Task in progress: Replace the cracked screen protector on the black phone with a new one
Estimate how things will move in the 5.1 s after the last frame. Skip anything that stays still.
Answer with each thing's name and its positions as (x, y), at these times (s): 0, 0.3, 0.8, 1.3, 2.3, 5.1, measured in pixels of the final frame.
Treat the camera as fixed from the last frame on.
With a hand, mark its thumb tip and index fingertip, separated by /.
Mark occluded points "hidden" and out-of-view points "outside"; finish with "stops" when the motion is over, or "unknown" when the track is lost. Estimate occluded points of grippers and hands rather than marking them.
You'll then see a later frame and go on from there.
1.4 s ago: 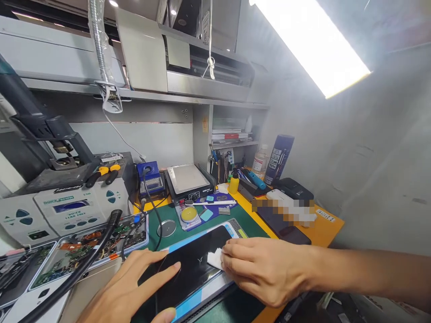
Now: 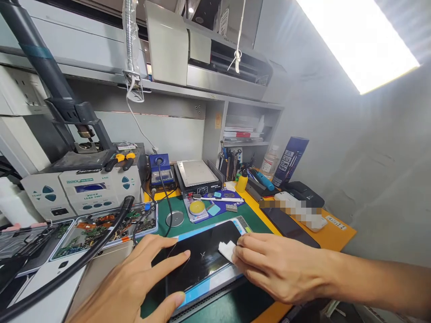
white cleaning wipe: (228, 251) (200, 260) (235, 252) (245, 254) (214, 278) hidden
left hand: (173, 289)/(187, 253) (175, 288)/(188, 254) (173, 287)/(187, 254) (173, 287)/(187, 253) (174, 288)/(187, 254) (175, 314)/(189, 258)
right hand: (245, 276)/(247, 276) (216, 295)/(218, 288) (255, 268)/(242, 269) (248, 252)/(248, 259) (225, 278)/(223, 279) unknown

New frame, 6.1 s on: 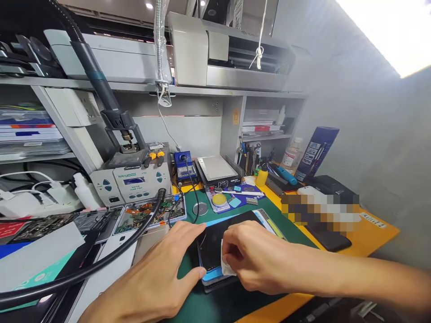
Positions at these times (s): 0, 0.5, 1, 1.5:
white cleaning wipe: (226, 263) (221, 259) (211, 259) (186, 317)
left hand: (197, 267)/(206, 228) (198, 266)/(205, 228) (195, 264)/(204, 226) (182, 248)/(201, 219)
right hand: (241, 268)/(239, 267) (230, 261)/(230, 269) (223, 272)/(229, 282) outside/(199, 318)

